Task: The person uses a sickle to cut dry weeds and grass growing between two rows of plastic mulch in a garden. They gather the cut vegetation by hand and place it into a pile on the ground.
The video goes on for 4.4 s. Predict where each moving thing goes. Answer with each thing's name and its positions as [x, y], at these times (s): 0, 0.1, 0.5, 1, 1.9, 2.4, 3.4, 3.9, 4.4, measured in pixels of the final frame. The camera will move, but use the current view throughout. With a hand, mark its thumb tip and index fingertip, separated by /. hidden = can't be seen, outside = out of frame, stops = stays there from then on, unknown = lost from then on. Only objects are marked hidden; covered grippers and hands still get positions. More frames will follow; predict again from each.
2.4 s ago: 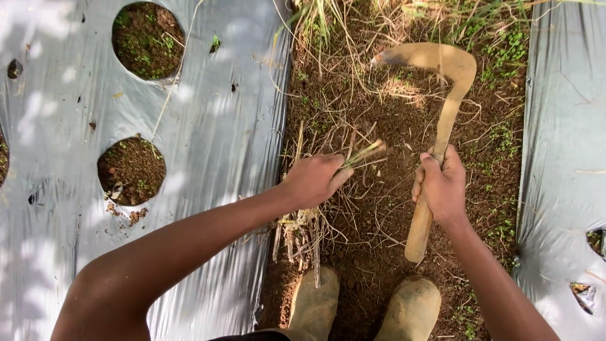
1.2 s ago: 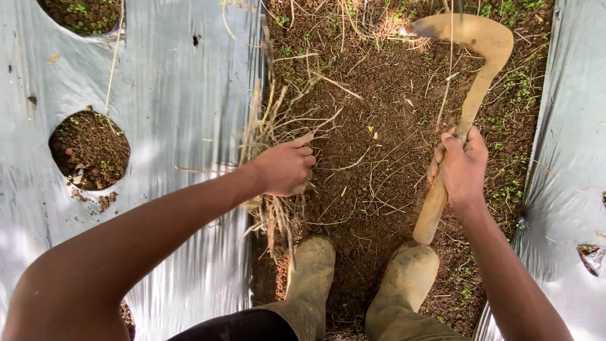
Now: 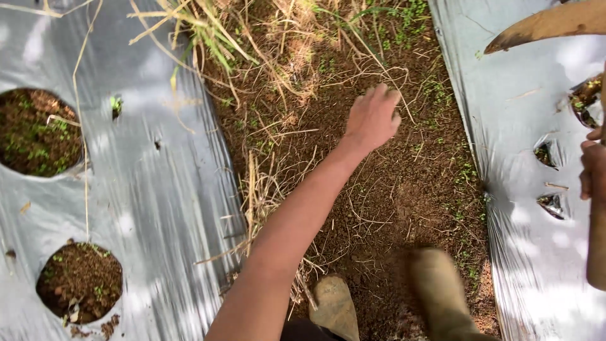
sickle with wooden handle: [603, 109] outside [591, 59] outside [542, 9] [539, 11] [514, 3] outside [294, 5]
small wisp of dry stems: hidden hidden [334, 66] [316, 87] [267, 266] hidden hidden hidden hidden
green grass clump with seed heads: [204, 28] [204, 28] [204, 28] [204, 28] [204, 28] [204, 28] [192, 50] [193, 57] [190, 58]
left hand: [396, 117]/[398, 101] [380, 112]/[380, 93] [358, 88]/[344, 71] [322, 98]/[318, 108] [278, 261]/[280, 253] [334, 65]/[329, 74] [227, 41]/[222, 18] [214, 37]/[213, 35] [213, 34]/[215, 41]
right hand: [576, 149]/[576, 145] [588, 147]/[589, 146] [577, 87]/[580, 81] [537, 25]/[542, 26] [539, 46]/[543, 43] [541, 44]/[535, 44] [516, 26]/[524, 35] outside [298, 29]/[295, 34]

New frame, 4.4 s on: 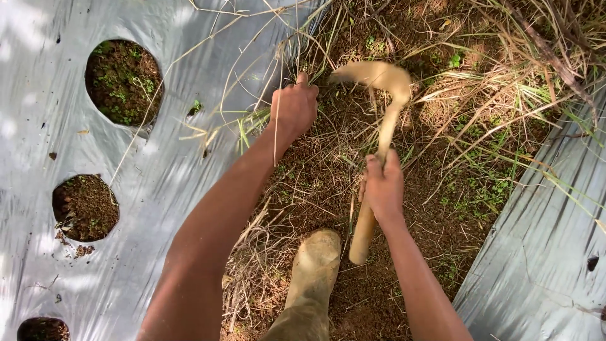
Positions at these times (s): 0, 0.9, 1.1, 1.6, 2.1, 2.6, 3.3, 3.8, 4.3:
sickle with wooden handle: [385, 140] [441, 138] [457, 124] [476, 30] [423, 54] [394, 69] [426, 108] [495, 225] [474, 220]
green grass clump with seed heads: [276, 109] [275, 119] [283, 124] [278, 125] [276, 118] [294, 125] [223, 157] [192, 157] [248, 167]
left hand: [311, 98]/[310, 99] [317, 108]/[313, 105] [327, 113]/[326, 115] [325, 119]/[321, 117] [321, 110]/[321, 111] [337, 125]/[336, 129] [260, 169]/[256, 166] [208, 150]/[207, 145] [286, 159]/[285, 147]
right hand: [372, 161]/[368, 159] [414, 165]/[412, 165] [426, 152]/[425, 148] [426, 56]/[462, 36] [391, 78]/[400, 65] [381, 91]/[382, 87] [411, 140]/[406, 136] [470, 245]/[474, 258] [452, 240]/[455, 248]

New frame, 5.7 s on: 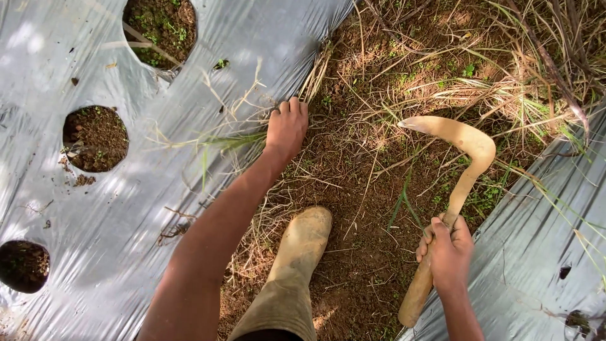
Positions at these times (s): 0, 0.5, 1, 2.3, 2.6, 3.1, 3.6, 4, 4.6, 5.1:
sickle with wooden handle: [456, 201] [454, 213] [419, 237] [419, 237] [419, 237] [419, 237] [418, 233] [434, 203] [412, 188] [393, 194]
green grass clump with seed heads: [270, 133] [242, 145] [264, 232] [140, 299] [232, 216] [228, 232] [224, 243] stops
handful of thin dry twigs: hidden hidden hidden hidden hidden hidden hidden hidden [369, 176] [339, 163]
left hand: [295, 127]/[298, 110] [282, 137]/[274, 133] [322, 233]/[316, 218] [180, 256]/[171, 260] [275, 213]/[264, 182] [288, 250]/[267, 194] [266, 240]/[261, 205] [255, 258]/[245, 223] [322, 201]/[314, 175] [302, 188]/[295, 167]
right hand: [434, 222]/[434, 225] [437, 228]/[434, 229] [344, 291]/[381, 232] [379, 246]/[368, 218] [361, 243]/[351, 222] [399, 245]/[392, 236] [395, 247]/[421, 242] [422, 223]/[427, 219] [400, 213]/[401, 202] [379, 220]/[384, 208]

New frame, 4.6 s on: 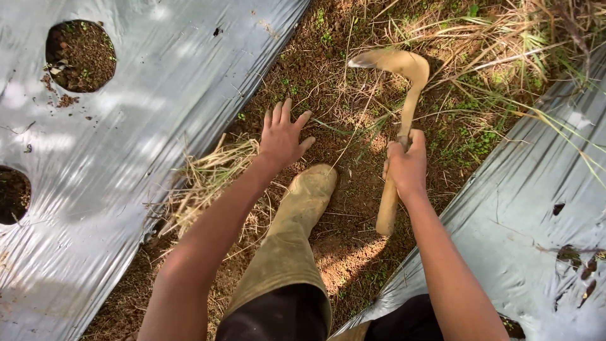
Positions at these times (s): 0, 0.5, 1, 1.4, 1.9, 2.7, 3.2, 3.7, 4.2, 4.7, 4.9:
sickle with wooden handle: [407, 118] [388, 130] [357, 141] [336, 152] [360, 164] [386, 135] [385, 135] [386, 132] [382, 135] [386, 137] [389, 135]
handful of thin dry twigs: [365, 109] [335, 99] [313, 114] [310, 128] [324, 124] [319, 131] [315, 131] [298, 114] [252, 149] stops
left hand: [315, 140]/[308, 115] [295, 129]/[289, 107] [298, 154]/[298, 136] [298, 147]/[300, 118] [314, 145]/[314, 112] [333, 151]/[332, 122] [306, 139]/[314, 126] [277, 99]/[294, 100] [238, 214]/[251, 173] [284, 181]/[281, 146] [270, 197]/[279, 172]
right hand: [394, 146]/[396, 137] [372, 157]/[377, 147] [349, 167]/[354, 156] [338, 176]/[339, 167] [346, 187]/[351, 179] [368, 164]/[374, 152] [369, 160]/[375, 150] [369, 158]/[378, 152] [371, 156]/[378, 153] [373, 156]/[381, 151] [376, 156]/[380, 149]

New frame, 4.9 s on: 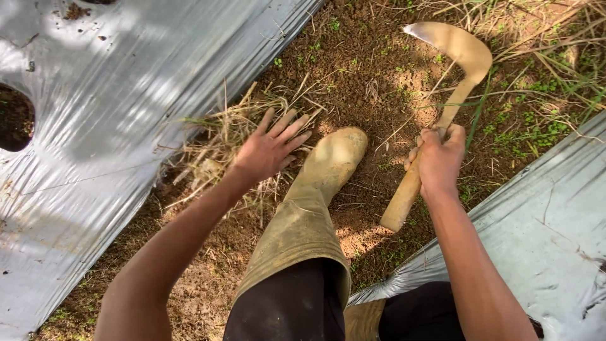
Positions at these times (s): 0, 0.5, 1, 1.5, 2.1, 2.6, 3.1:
sickle with wooden handle: [449, 111] [458, 110] [465, 118] [489, 160] [458, 124] [454, 119] [453, 121]
tuft of long dry and green grass: [535, 43] [535, 43] [535, 43] [535, 43] [535, 43] [537, 63] [526, 14]
left hand: [296, 161]/[309, 135] [317, 158]/[339, 133] [436, 151]/[455, 138] [603, 15]/outside [571, 72]/outside [547, 49]/[559, 22] [566, 10]/[523, 18]
right hand: [427, 132]/[433, 126] [432, 131]/[438, 124] [444, 131]/[445, 127] [464, 168]/[468, 164] [436, 137]/[440, 132] [429, 136]/[435, 127] [430, 136]/[436, 128]

